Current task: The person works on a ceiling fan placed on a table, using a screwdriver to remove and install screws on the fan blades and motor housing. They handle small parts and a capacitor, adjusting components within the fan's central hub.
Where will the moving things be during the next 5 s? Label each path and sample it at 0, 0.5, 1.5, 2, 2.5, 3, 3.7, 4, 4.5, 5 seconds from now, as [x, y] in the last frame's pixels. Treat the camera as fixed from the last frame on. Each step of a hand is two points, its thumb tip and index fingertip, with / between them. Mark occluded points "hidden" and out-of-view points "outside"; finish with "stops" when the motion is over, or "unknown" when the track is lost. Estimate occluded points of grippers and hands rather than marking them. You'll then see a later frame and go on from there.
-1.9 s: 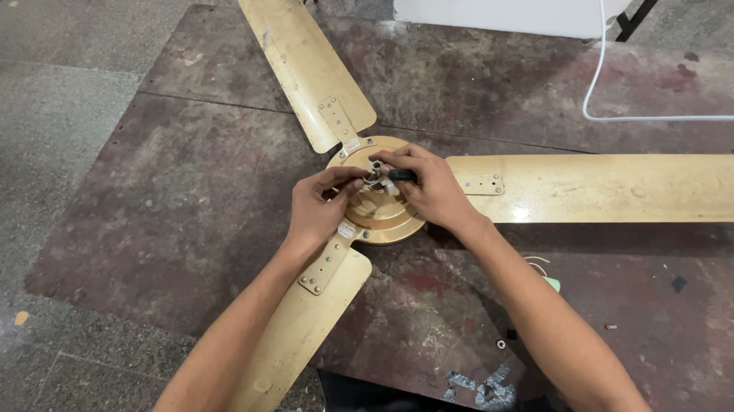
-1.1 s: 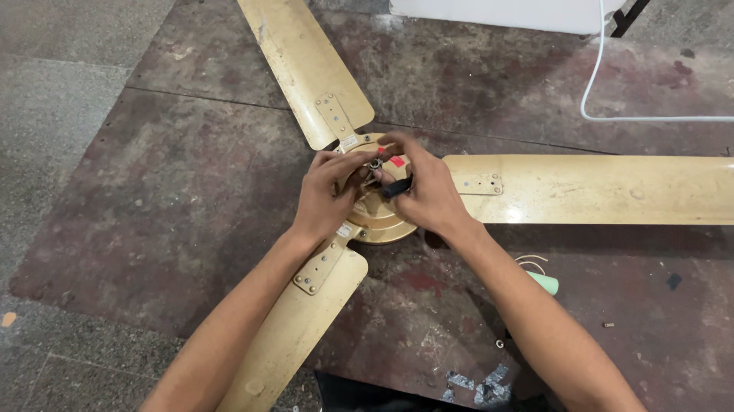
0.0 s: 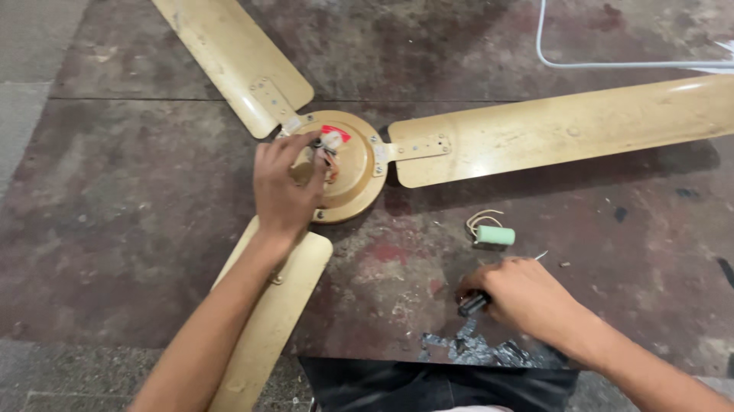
black-handled screwdriver: [474, 303] [376, 152] [361, 144] [376, 166] [372, 167] [364, 171] [355, 161] stops
right hand: [486, 305]/[455, 286] [348, 155]/[350, 139] [355, 148]/[350, 132] [377, 171]/[346, 132] [377, 176]/[343, 132] [362, 172]/[337, 135] [340, 168]/[338, 141] [338, 166]/[336, 141] [344, 163]/[339, 133] [338, 158]/[338, 137]

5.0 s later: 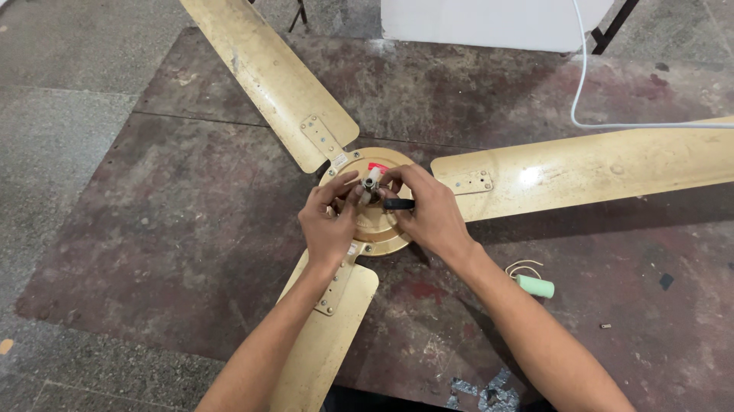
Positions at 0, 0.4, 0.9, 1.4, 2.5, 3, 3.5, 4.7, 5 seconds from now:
black-handled screwdriver: [398, 204] [397, 204] [395, 203] [389, 209] [492, 249] [579, 286] [615, 283] [569, 289] [508, 228]
green capacitor with wires: [536, 286] [536, 286] [536, 286] [536, 286] [536, 286] [536, 286] [536, 286] [529, 270] [468, 215]
left hand: [358, 191]/[354, 174] [360, 191]/[358, 181] [360, 192]/[358, 181] [360, 193]/[359, 183] [358, 196]/[361, 170] [353, 196]/[355, 173] [358, 202]/[355, 176] [372, 206]/[360, 180] [373, 207]/[365, 182]
right hand: [386, 197]/[388, 177] [385, 199]/[388, 179] [385, 200]/[386, 178] [389, 202]/[380, 180] [469, 236]/[471, 233] [557, 259]/[551, 260] [599, 253]/[590, 254] [536, 281]/[538, 257] [485, 228]/[486, 209]

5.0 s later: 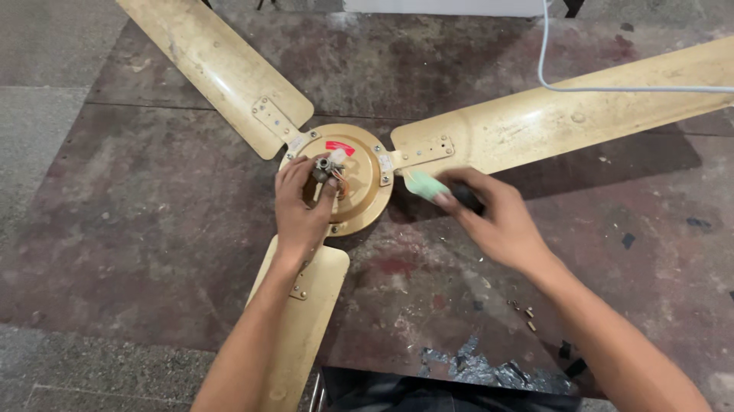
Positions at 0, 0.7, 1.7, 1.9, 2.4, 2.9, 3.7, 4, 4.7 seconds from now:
black-handled screwdriver: [466, 197] [364, 132] [363, 129] [360, 135] [368, 148] [374, 147] [431, 160] [470, 188] [552, 240]
green capacitor with wires: [427, 187] [342, 141] [345, 150] [344, 154] [345, 177] [345, 175] [349, 170] [346, 167] [339, 167]
left hand: [334, 185]/[323, 159] [327, 185]/[322, 159] [328, 183]/[317, 161] [328, 183]/[318, 161] [326, 184]/[320, 162] [322, 181]/[317, 157] [313, 186]/[321, 160] [312, 185]/[317, 162] [319, 188]/[313, 160]
right hand: [443, 199]/[445, 179] [341, 139]/[348, 122] [348, 148]/[350, 137] [339, 145]/[351, 130] [346, 156]/[360, 151] [356, 153]/[367, 148] [410, 161]/[414, 165] [448, 190]/[446, 189] [539, 242]/[527, 228]

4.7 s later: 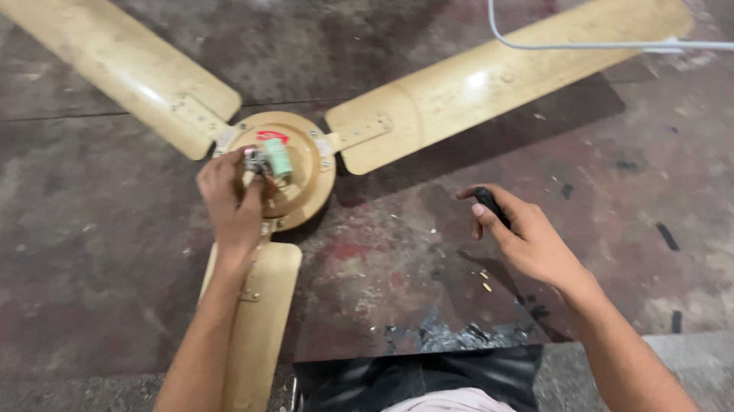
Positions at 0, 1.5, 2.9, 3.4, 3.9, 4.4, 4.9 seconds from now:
black-handled screwdriver: [492, 207] [525, 257] [514, 261] [492, 267] [401, 237] [323, 178] [324, 166]
small brass sleeve: [484, 275] [484, 275] [479, 259] [452, 259] hidden hidden hidden
left hand: [258, 182]/[246, 153] [262, 179]/[244, 155] [264, 182]/[246, 161] [280, 185]/[258, 148] [273, 176]/[262, 143] [280, 179]/[263, 149] [288, 175]/[263, 143]
right hand: [480, 211]/[469, 198] [510, 262]/[504, 245] [489, 262]/[489, 248] [463, 271]/[460, 254] [374, 248]/[367, 234] [305, 188]/[305, 172] [304, 176]/[312, 164]

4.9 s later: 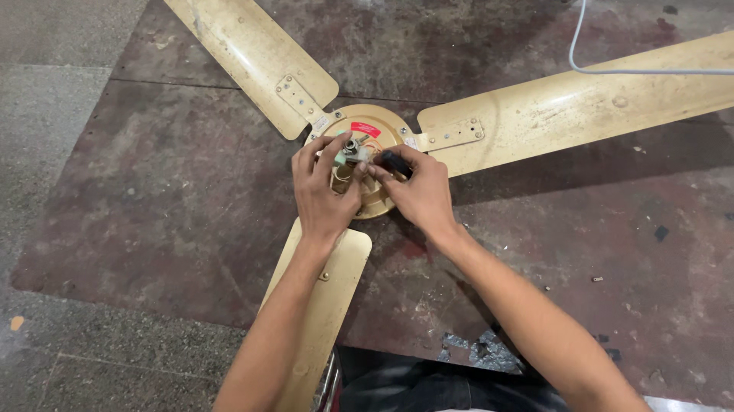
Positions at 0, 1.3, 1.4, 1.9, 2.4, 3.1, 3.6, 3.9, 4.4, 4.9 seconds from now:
black-handled screwdriver: [396, 162] [396, 162] [395, 162] [393, 166] [394, 167] [391, 167] [389, 168] [387, 170] [385, 168] [443, 141]
left hand: [361, 168]/[344, 133] [355, 171]/[343, 141] [355, 173]/[342, 140] [352, 172]/[337, 142] [357, 174]/[352, 162] [355, 173]/[351, 163] [357, 173]/[353, 165] [359, 169]/[355, 162] [358, 163]/[338, 132] [357, 165]/[344, 136]
right hand: [375, 170]/[383, 159] [373, 167]/[377, 157] [372, 167]/[375, 157] [373, 168]/[370, 157] [373, 167]/[370, 155] [375, 167]/[376, 136] [373, 170]/[371, 141] [376, 174]/[369, 141] [370, 170]/[367, 142] [417, 141]/[410, 133]

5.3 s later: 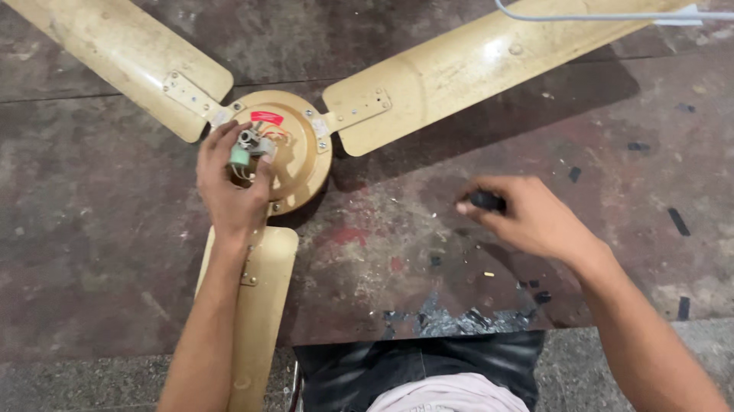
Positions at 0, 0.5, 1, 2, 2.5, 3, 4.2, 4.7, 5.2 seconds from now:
black-handled screwdriver: [487, 201] [510, 267] [381, 194] [329, 161] [321, 170] [312, 181] [316, 167] [314, 153] [313, 155]
green capacitor with wires: [241, 152] [243, 149] [252, 136] [252, 135] [254, 142] [254, 144] [256, 151] [262, 153] [264, 153]
small brass sleeve: [489, 275] [488, 273] [420, 236] [278, 159] [278, 159] [275, 158] hidden hidden hidden
left hand: [266, 160]/[246, 126] [267, 164]/[233, 124] [289, 168]/[273, 153] [281, 171]/[261, 154] [264, 159]/[250, 128] [269, 165]/[251, 130] [274, 164]/[251, 129] [280, 155]/[257, 130] [282, 155]/[261, 130]
right hand: [463, 211]/[465, 198] [487, 276]/[493, 259] [343, 198]/[340, 175] [297, 163]/[294, 149] [316, 170]/[292, 150] [310, 177]/[285, 157] [311, 164]/[290, 146] [306, 157]/[289, 139] [305, 156]/[290, 138]

